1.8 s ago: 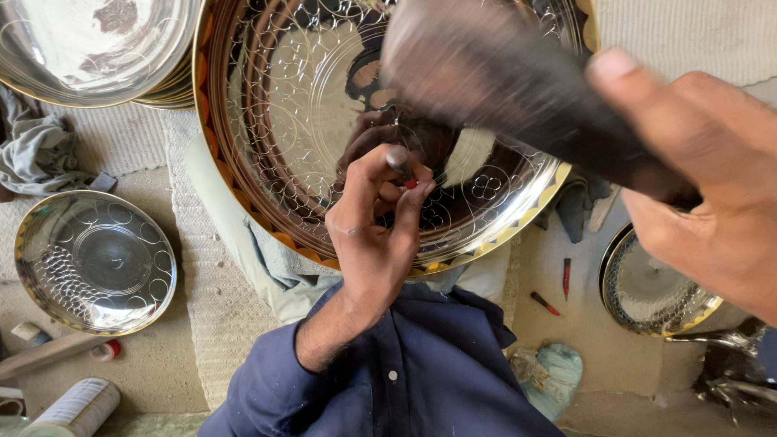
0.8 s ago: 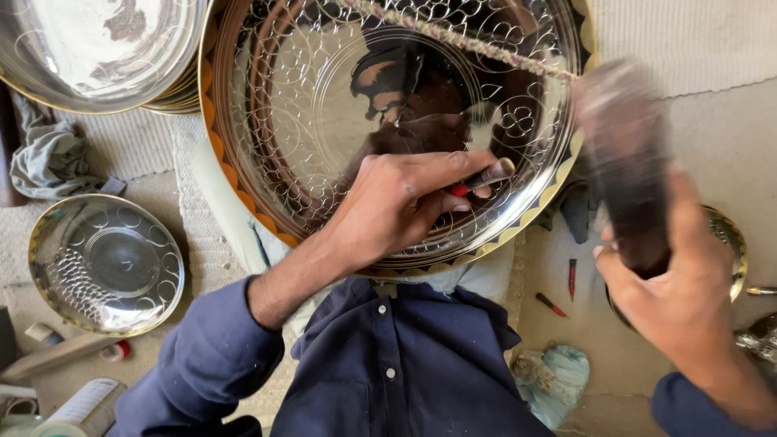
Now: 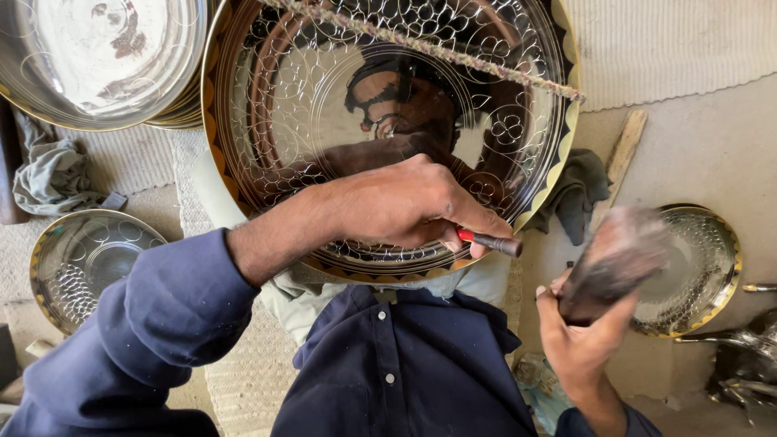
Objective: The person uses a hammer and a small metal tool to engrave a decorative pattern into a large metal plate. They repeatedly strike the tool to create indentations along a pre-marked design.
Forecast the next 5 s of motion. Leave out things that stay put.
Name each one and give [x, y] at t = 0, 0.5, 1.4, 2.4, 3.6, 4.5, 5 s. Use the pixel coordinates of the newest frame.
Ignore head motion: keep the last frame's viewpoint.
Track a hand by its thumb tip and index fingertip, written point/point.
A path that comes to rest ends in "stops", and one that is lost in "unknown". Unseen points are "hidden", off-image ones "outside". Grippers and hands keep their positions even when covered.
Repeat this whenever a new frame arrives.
dark wooden mallet: [611, 267] [578, 239] [507, 141] [506, 154] [498, 122] [538, 159] [545, 257]
small metal chisel with red band: [486, 240] [445, 175] [418, 179] [408, 194] [395, 194] [436, 193] [470, 240]
left hand: [459, 249]/[519, 235] [439, 196]/[462, 154] [416, 197]/[414, 152] [416, 201]/[397, 164] [408, 210]/[390, 178] [427, 212]/[437, 170] [440, 244]/[502, 226]
right hand: [549, 283]/[628, 260] [558, 273]/[615, 249] [593, 195]/[530, 119] [627, 187]/[521, 120] [579, 199]/[515, 120] [590, 214]/[574, 139] [556, 290]/[587, 253]

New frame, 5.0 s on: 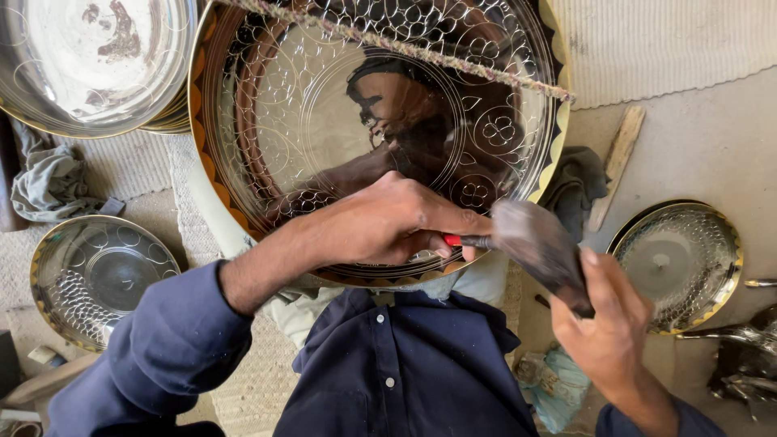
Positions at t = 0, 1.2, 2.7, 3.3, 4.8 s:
dark wooden mallet: [544, 255] [545, 208] [569, 265] [602, 297] [559, 193]
small metal chisel with red band: [467, 240] [393, 199] [479, 243] [470, 246] [327, 195]
left hand: [438, 244]/[499, 227] [414, 214]/[384, 174] [451, 250]/[507, 229] [459, 269]/[499, 248] [326, 198]/[323, 178]
right hand: [556, 288]/[587, 251] [578, 247]/[578, 196] [574, 287]/[623, 255] [530, 290]/[597, 267] [492, 223]/[525, 208]

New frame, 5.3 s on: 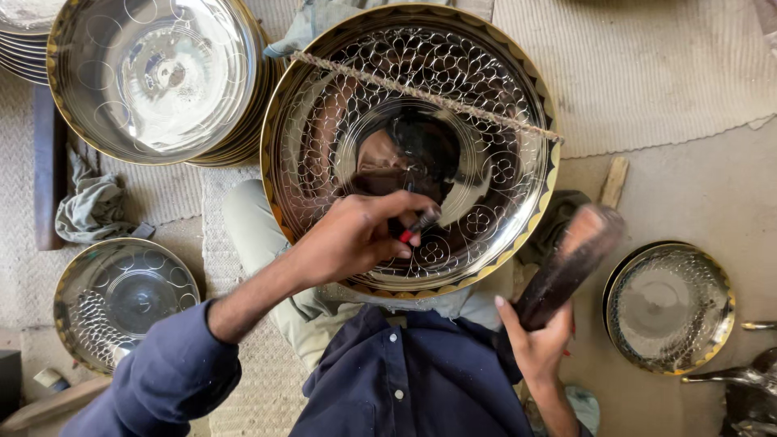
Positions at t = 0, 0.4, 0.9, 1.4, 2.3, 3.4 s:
dark wooden mallet: [561, 277] [557, 312] [552, 315] [516, 240] [489, 198] [556, 313]
small metal chisel with red band: [415, 228] [437, 259] [436, 262] [374, 210] [388, 214] [451, 267]
left hand: [398, 253]/[427, 210] [415, 275]/[466, 248] [414, 277]/[466, 253] [386, 231]/[366, 192] [396, 237]/[383, 194] [424, 273]/[476, 261]
right hand: [501, 302]/[536, 283] [506, 344]/[572, 309] [515, 342]/[557, 316] [543, 290]/[551, 240] [560, 243]/[505, 173] [519, 346]/[577, 312]

